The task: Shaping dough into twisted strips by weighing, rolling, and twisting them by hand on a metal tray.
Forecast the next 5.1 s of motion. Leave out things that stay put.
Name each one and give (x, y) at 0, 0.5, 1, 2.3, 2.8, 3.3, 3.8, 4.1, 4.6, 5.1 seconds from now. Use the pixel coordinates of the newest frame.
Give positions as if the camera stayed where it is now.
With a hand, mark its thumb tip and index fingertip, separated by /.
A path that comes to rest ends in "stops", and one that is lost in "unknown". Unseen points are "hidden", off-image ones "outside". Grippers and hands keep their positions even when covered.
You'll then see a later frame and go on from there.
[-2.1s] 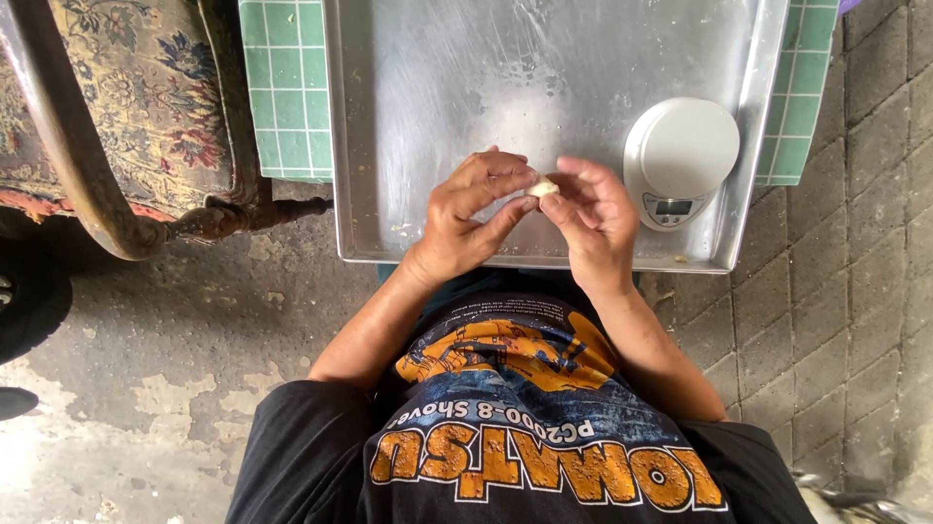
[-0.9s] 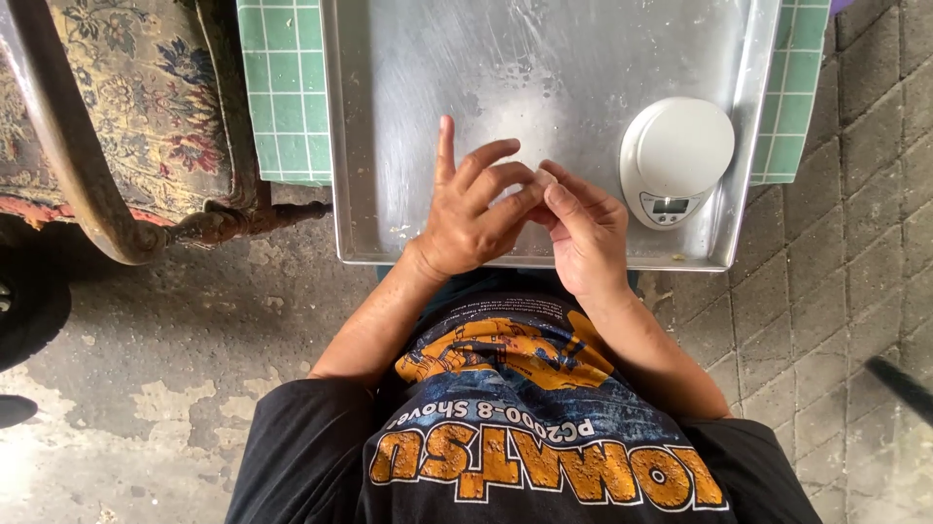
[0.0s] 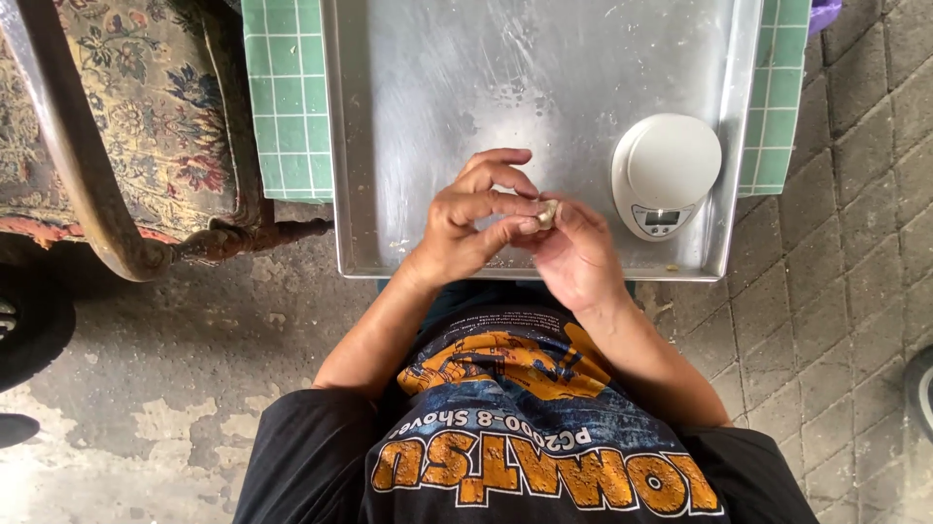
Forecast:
left hand: (538, 225)/(538, 212) (534, 225)/(537, 196) (535, 219)/(545, 201) (524, 219)/(521, 203) (527, 212)/(531, 212) (535, 222)/(532, 203) (533, 232)/(530, 211) (535, 225)/(535, 202) (526, 205)/(525, 191) (532, 217)/(534, 198)
right hand: (557, 211)/(544, 198) (550, 203)/(526, 209) (557, 204)/(547, 205) (532, 229)/(539, 209) (554, 203)/(536, 193) (559, 208)/(551, 189) (556, 204)/(541, 217) (548, 199)/(531, 224) (527, 228)/(543, 192) (532, 216)/(545, 196)

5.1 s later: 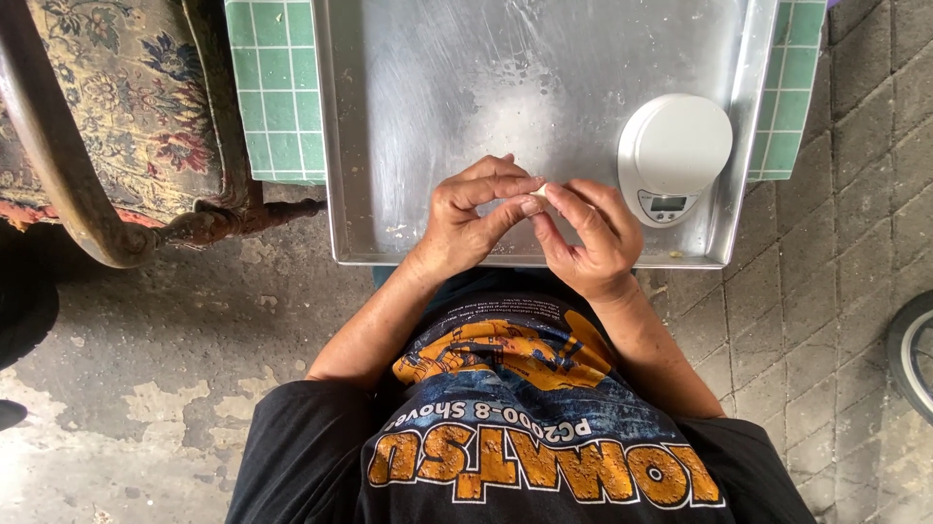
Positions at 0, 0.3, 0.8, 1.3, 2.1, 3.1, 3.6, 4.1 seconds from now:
left hand: (537, 204)/(539, 184) (534, 204)/(542, 184) (538, 204)/(541, 187) (542, 213)/(537, 206) (539, 224)/(540, 193) (481, 177)/(553, 92) (446, 154)/(547, 81) (424, 166)/(533, 72)
right hand: (538, 203)/(552, 182) (548, 209)/(549, 184) (563, 202)/(557, 191) (556, 204)/(546, 209) (550, 198)/(538, 208) (518, 284)/(574, 139) (495, 315)/(491, 187) (493, 319)/(502, 189)

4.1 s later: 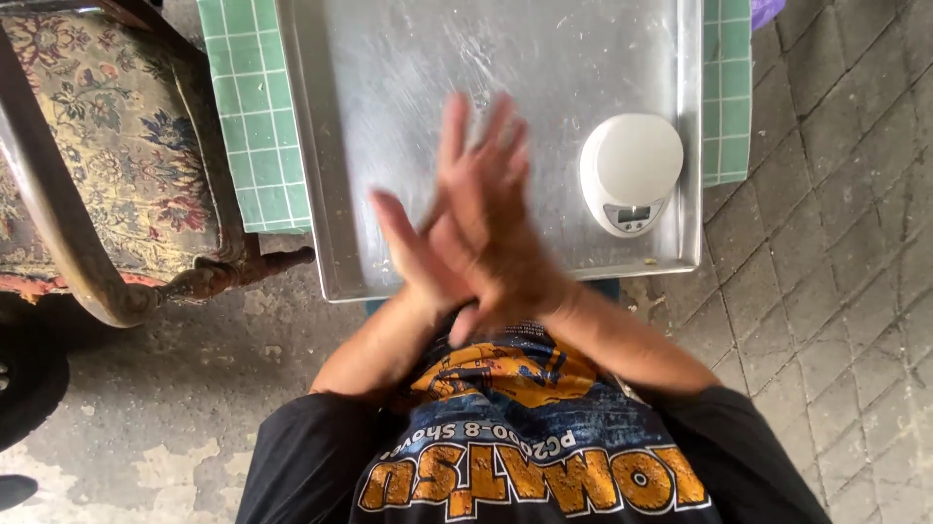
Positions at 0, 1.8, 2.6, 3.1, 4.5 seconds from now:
left hand: (385, 199)/(475, 106) (473, 238)/(470, 73) (509, 238)/(514, 132) (416, 227)/(444, 90) (410, 137)/(499, 105)
right hand: (464, 332)/(451, 210) (581, 271)/(536, 138) (583, 284)/(587, 120) (508, 349)/(506, 184) (517, 189)/(517, 161)

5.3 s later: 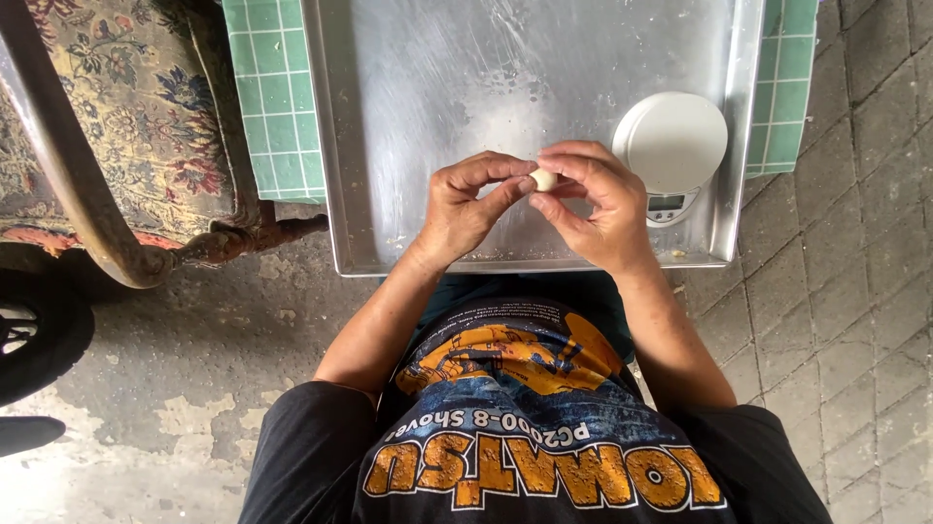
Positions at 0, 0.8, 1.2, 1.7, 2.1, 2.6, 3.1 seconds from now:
left hand: (531, 184)/(532, 168) (528, 189)/(528, 178) (447, 135)/(500, 78) (470, 182)/(539, 98) (443, 250)/(508, 134) (408, 180)/(490, 66) (416, 190)/(488, 56)
right hand: (535, 189)/(540, 163) (537, 196)/(539, 169) (478, 251)/(478, 191) (514, 310)/(497, 169) (499, 290)/(538, 159) (491, 346)/(476, 203) (518, 331)/(532, 189)

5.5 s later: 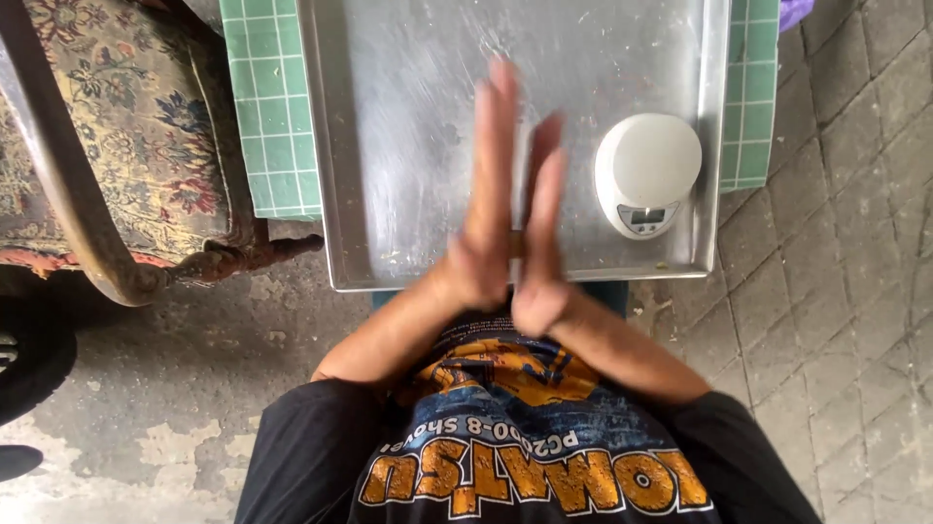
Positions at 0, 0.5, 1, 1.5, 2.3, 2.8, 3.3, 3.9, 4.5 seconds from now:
small piece of pale dough: (518, 243) (529, 238) hidden hidden hidden (516, 225) (498, 172) (508, 167) (531, 194)
left hand: (488, 233)/(499, 109) (451, 200)/(529, 131) (449, 183)/(530, 125) (439, 149)/(530, 106) (436, 161)/(535, 124) (457, 164)/(543, 163) (408, 194)/(400, 156) (503, 177)/(507, 168) (525, 205)/(528, 191)
right hand: (603, 268)/(527, 116) (508, 293)/(546, 152) (471, 342)/(457, 227) (465, 348)/(446, 231) (473, 332)/(458, 218) (505, 274)/(496, 143) (643, 203)/(643, 146) (569, 198)/(569, 173) (527, 203)/(523, 187)

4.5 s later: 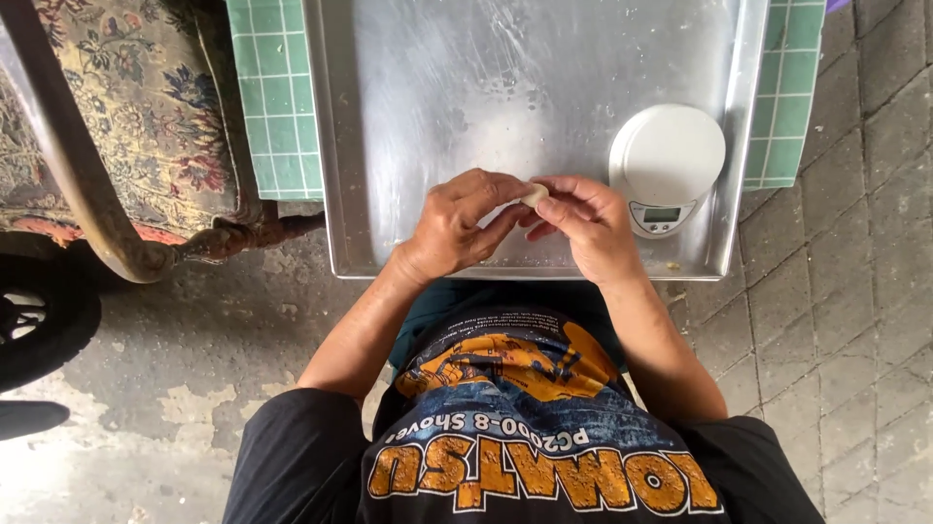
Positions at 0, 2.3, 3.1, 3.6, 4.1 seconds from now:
small piece of pale dough: (535, 194) (554, 234) (545, 234) (552, 204) (540, 219)
right hand: (533, 200)/(530, 183) (554, 236)/(549, 221) (551, 237)/(542, 217) (562, 211)/(559, 177) (539, 225)/(542, 201)

